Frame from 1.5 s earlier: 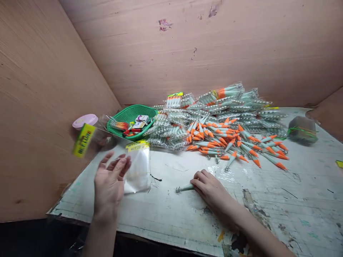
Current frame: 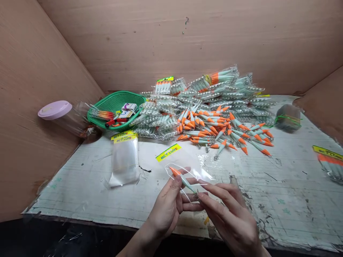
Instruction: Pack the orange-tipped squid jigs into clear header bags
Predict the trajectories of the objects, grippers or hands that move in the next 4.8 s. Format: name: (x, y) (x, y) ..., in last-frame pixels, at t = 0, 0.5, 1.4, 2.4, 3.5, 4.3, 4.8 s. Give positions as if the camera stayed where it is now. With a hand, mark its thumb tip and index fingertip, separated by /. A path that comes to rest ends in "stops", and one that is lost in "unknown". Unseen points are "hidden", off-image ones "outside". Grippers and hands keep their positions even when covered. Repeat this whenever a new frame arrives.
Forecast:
clear bag with yellow header: (182, 175) (185, 174) (184, 179) (189, 181) (191, 181) (181, 178) (173, 181)
orange-tipped squid jig: (182, 179) (180, 170) (177, 176) (181, 176) (186, 178) (175, 176) (167, 178)
orange-tipped squid jig: hidden (224, 147) (221, 146) hidden (193, 174) (180, 171) (172, 173)
orange-tipped squid jig: hidden hidden hidden hidden hidden (206, 172) (196, 166)
left hand: (181, 174)/(189, 169) (187, 178)/(193, 173) (179, 171)/(184, 170) (184, 170)/(190, 167) (196, 182)/(200, 174) (184, 177)/(184, 170) (173, 178)/(176, 171)
right hand: (211, 203)/(199, 195) (204, 205)/(192, 189) (215, 154)/(213, 153) unknown

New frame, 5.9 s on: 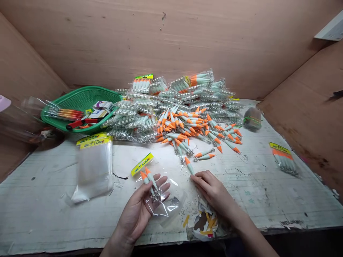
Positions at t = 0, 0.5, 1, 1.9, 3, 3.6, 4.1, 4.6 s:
clear bag with yellow header: (154, 186) (155, 181) (159, 186) (150, 188) (159, 185) (150, 181) (154, 182) (160, 182)
orange-tipped squid jig: (146, 181) (149, 178) (154, 185) (141, 185) (154, 185) (142, 187) (146, 187) (152, 188)
orange-tipped squid jig: (151, 178) (153, 175) (159, 181) (146, 181) (159, 181) (145, 181) (150, 182) (156, 183)
orange-tipped squid jig: (190, 167) (187, 211) (168, 186) (150, 178) (163, 178) (148, 176) (153, 178) (161, 180)
orange-tipped squid jig: hidden hidden hidden (180, 154) (170, 182) (150, 171) (157, 175) (165, 177)
orange-tipped squid jig: (207, 157) (207, 157) (207, 157) (207, 157) (207, 157) (202, 159) (207, 171) (191, 209)
left hand: (152, 183)/(156, 176) (155, 175)/(158, 169) (160, 180)/(166, 174) (150, 181)/(155, 175) (162, 180)/(169, 177) (147, 177)/(151, 166) (153, 178)/(156, 169) (163, 181)/(164, 169)
right hand: (199, 184)/(190, 178) (218, 242)/(206, 229) (193, 209)/(181, 200) (187, 164)/(184, 160) (196, 209)/(183, 203) (201, 161)/(202, 162) (203, 171)/(204, 169) (206, 236)/(194, 235)

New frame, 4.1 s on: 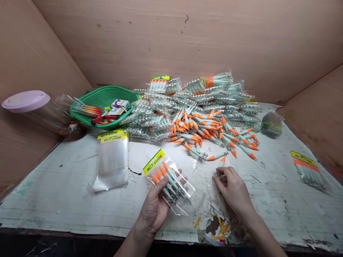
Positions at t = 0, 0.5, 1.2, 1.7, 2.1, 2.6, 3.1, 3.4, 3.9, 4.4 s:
clear bag with yellow header: (167, 180) (174, 181) (175, 183) (174, 184) (176, 186) (179, 190) (181, 188) (182, 185) (182, 182) (184, 182)
orange-tipped squid jig: (160, 184) (166, 186) (166, 186) (167, 188) (169, 189) (172, 190) (174, 191) (174, 186) (175, 180) hidden
orange-tipped squid jig: (163, 180) (170, 181) (171, 183) (171, 184) (174, 186) (177, 186) (179, 188) (179, 184) (179, 178) hidden
orange-tipped squid jig: (167, 176) (175, 179) (176, 181) (176, 182) (179, 184) (182, 185) (183, 185) (183, 183) (183, 177) hidden
orange-tipped squid jig: (171, 173) (179, 176) (180, 177) (180, 179) (182, 180) (186, 181) (187, 183) (187, 181) (188, 176) hidden
orange-tipped squid jig: (220, 175) (207, 211) (194, 187) (193, 187) (195, 189) (197, 189) (194, 186) (195, 186) (195, 181) (193, 183)
left hand: (168, 176)/(169, 168) (177, 180)/(177, 168) (181, 180)/(180, 168) (181, 181)/(182, 171) (183, 183)/(182, 172) (184, 182)/(185, 175) (189, 186)/(189, 180) (191, 186)/(191, 181) (184, 182)/(172, 167) (189, 196)/(193, 175)
right hand: (216, 175)/(217, 172) (224, 240)/(212, 237) (220, 234)/(198, 220) (213, 209)/(213, 208) (214, 211)/(213, 211) (213, 212)/(213, 213) (214, 213)/(214, 205) (207, 211)/(205, 205) (205, 206)/(202, 201) (200, 203)/(199, 200)

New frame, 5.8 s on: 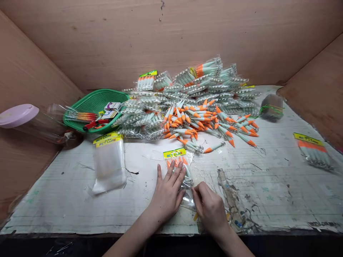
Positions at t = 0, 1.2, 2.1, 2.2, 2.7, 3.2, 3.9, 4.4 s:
left hand: (181, 189)/(187, 168) (181, 183)/(184, 167) (174, 181)/(177, 164) (174, 180)/(176, 163) (178, 186)/(165, 164) (176, 190)/(165, 172) (172, 192)/(163, 175) (165, 202)/(180, 199)
right hand: (195, 189)/(194, 196) (195, 183)/(193, 188) (191, 180)/(191, 186) (191, 181)/(191, 185) (190, 184)/(194, 186) (193, 193)/(194, 194) (192, 198)/(194, 206) (208, 197)/(195, 194)

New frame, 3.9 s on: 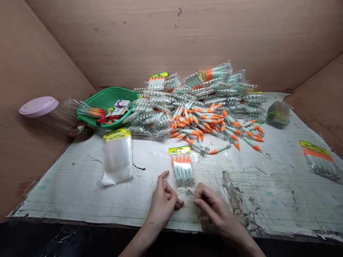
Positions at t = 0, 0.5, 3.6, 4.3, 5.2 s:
clear bag with yellow header: (182, 171) (183, 169) (330, 159) stops
clear bag with yellow header: hidden (118, 157) hidden (165, 166) (175, 168)
orange-tipped squid jig: hidden hidden hidden (196, 147) (192, 182)
left hand: (178, 189)/(168, 172) (171, 197)/(186, 195) unknown
right hand: (198, 195)/(200, 203) (214, 195)/(201, 191) (206, 194)/(200, 167) (210, 157)/(201, 154) (212, 206)/(200, 202)

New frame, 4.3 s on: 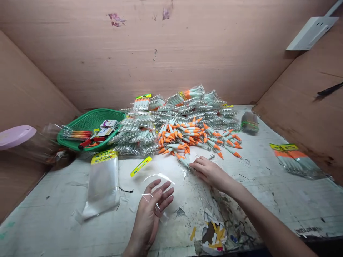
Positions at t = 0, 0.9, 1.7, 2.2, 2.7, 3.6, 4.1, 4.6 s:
clear bag with yellow header: (153, 186) (162, 187) (164, 192) (159, 197) (153, 194) (158, 193) (165, 195) (165, 204)
orange-tipped squid jig: (183, 161) (178, 200) (160, 189) (152, 199) (150, 195) (155, 193) (160, 196) (160, 200)
orange-tipped squid jig: hidden (181, 162) (181, 162) (182, 161) (184, 163) (168, 227) (166, 196) (163, 195)
left hand: (163, 187)/(160, 183) (160, 182)/(166, 177) (160, 192)/(169, 179) (152, 195)/(157, 184) (149, 186)/(152, 181) (153, 183)/(157, 178) (158, 185)/(164, 180) (162, 193)/(165, 182)
right hand: (196, 170)/(187, 168) (199, 223)/(186, 222) (178, 227)/(164, 209) (188, 174)/(182, 171) (191, 174)/(190, 167) (199, 233)/(183, 235) (187, 221)/(173, 211) (192, 215)/(184, 209)

